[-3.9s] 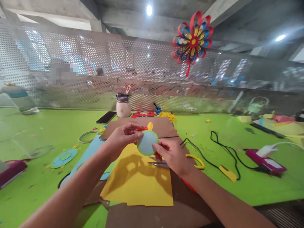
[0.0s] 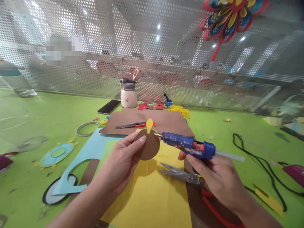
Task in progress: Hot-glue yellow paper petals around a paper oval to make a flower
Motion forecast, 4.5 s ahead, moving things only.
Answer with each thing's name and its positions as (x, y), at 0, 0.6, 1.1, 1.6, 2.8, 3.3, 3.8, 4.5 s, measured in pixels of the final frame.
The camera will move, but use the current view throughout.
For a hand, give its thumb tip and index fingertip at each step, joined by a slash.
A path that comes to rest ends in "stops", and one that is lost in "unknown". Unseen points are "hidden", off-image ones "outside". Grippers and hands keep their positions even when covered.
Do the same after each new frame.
blue hot glue gun: (188, 146) (189, 145) (189, 145) (190, 145) (190, 145) (190, 146) (189, 145) (195, 143)
right hand: (189, 159)/(184, 158) (190, 159)/(184, 158) (191, 158)/(185, 158) (191, 157)/(186, 160) (192, 159)/(187, 162) (192, 157)/(186, 161) (191, 158)/(186, 162) (195, 157)/(190, 161)

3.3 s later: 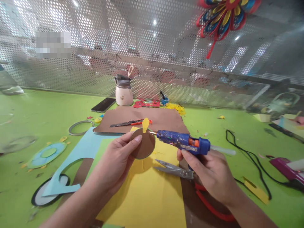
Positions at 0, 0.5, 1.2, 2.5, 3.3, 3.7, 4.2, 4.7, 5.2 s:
round brown and blue paper flower base with a yellow petal: (143, 144) (143, 143) (143, 144) (144, 154) (144, 155) (144, 152) stops
blue hot glue gun: (184, 142) (183, 142) (188, 140) (191, 143) (194, 144) (195, 143) (193, 144) stops
left hand: (144, 136)/(150, 127) (144, 136)/(148, 127) (144, 137)/(149, 129) (149, 150)/(153, 145) (148, 149)/(151, 147) (148, 147)/(152, 143) (147, 146)/(151, 142) (148, 147)/(151, 143) (148, 147)/(149, 147)
right hand: (185, 154)/(180, 158) (185, 154)/(180, 158) (189, 153)/(184, 157) (195, 152)/(189, 157) (198, 153)/(191, 154) (198, 153)/(194, 160) (196, 152)/(192, 160) stops

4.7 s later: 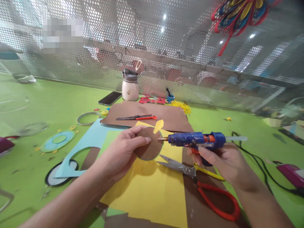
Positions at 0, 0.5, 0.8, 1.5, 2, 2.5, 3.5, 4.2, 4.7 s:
round brown and blue paper flower base with a yellow petal: (149, 144) (149, 144) (149, 144) (145, 137) (138, 129) (138, 133) (128, 127) (134, 131) (137, 134)
blue hot glue gun: (197, 141) (198, 139) (200, 138) (205, 129) (179, 136) (175, 140) (169, 131) stops
small yellow paper petal: hidden hidden hidden hidden hidden hidden hidden (147, 159) (149, 149)
left hand: (154, 140)/(157, 136) (154, 140)/(156, 139) (155, 140)/(158, 137) (148, 134)/(149, 126) (140, 124)/(139, 117) (140, 126)/(138, 123) (129, 122)/(125, 122) (134, 125)/(132, 123) (140, 126)/(137, 124)
right hand: (200, 149)/(195, 157) (200, 148)/(197, 157) (201, 149)/(199, 159) (203, 140)/(197, 142) (184, 141)/(179, 135) (183, 143)/(178, 136) (147, 170)/(146, 175) (147, 157)/(146, 160) (149, 153)/(150, 154)

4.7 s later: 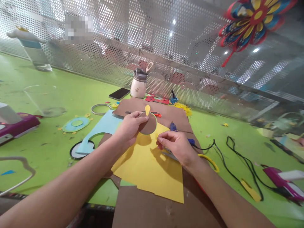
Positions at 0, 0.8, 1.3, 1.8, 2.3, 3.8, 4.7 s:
round brown and blue paper flower base with a yellow petal: (148, 124) (159, 133) (157, 132) (157, 132) (157, 133) (159, 132) (158, 129)
small yellow paper petal: (157, 137) (167, 127) (167, 126) (168, 128) (168, 131) (170, 127) (168, 128)
left hand: (151, 117)/(148, 116) (166, 127)/(162, 124) (167, 128)/(164, 127) (167, 129)/(163, 126) (168, 131)/(163, 128) (168, 129)/(166, 125) (168, 130)/(165, 124)
right hand: (157, 140)/(157, 141) (167, 131)/(164, 132) (167, 132)/(165, 133) (168, 132)/(167, 135) (168, 135)/(168, 138) (173, 128)/(172, 131) (170, 129)/(170, 132)

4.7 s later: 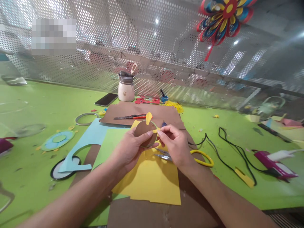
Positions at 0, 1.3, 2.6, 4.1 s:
round brown and blue paper flower base with a yellow petal: (146, 134) (139, 131) (149, 140) (148, 139)
blue hot glue gun: (164, 124) (174, 130) (186, 128) (187, 128)
small yellow paper petal: (156, 131) (149, 130) (161, 143) (160, 141)
left hand: (155, 133)/(153, 127) (149, 130)/(146, 124) (161, 142)/(158, 136) (160, 139)/(157, 132)
right hand: (158, 132)/(159, 135) (178, 137)/(172, 130) (190, 133)/(182, 138) (191, 134)/(182, 135)

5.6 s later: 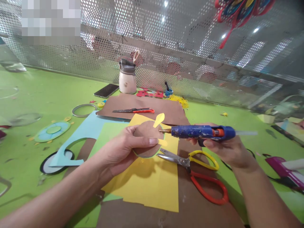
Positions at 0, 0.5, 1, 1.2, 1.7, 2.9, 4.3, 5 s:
round brown and blue paper flower base with a yellow petal: (147, 139) (145, 134) (140, 131) (138, 130) (141, 134) (145, 142) (146, 141) (141, 138)
blue hot glue gun: (203, 132) (200, 119) (177, 124) (175, 132) (169, 123) stops
small yellow paper petal: (162, 142) (159, 137) (155, 132) (153, 131) (157, 134) (159, 139) (161, 138) (158, 130)
left hand: (160, 142)/(158, 132) (157, 136)/(155, 129) (153, 131)/(149, 122) (151, 130)/(148, 121) (155, 136)/(153, 127) (154, 129)/(152, 131) (160, 137)/(153, 131) (154, 129)/(150, 121)
right hand: (203, 143)/(196, 135) (199, 126)/(195, 126) (182, 129)/(177, 118) (186, 133)/(179, 122) (158, 134)/(161, 138) (161, 138)/(166, 143) (163, 135)/(167, 140) (168, 132)/(164, 139)

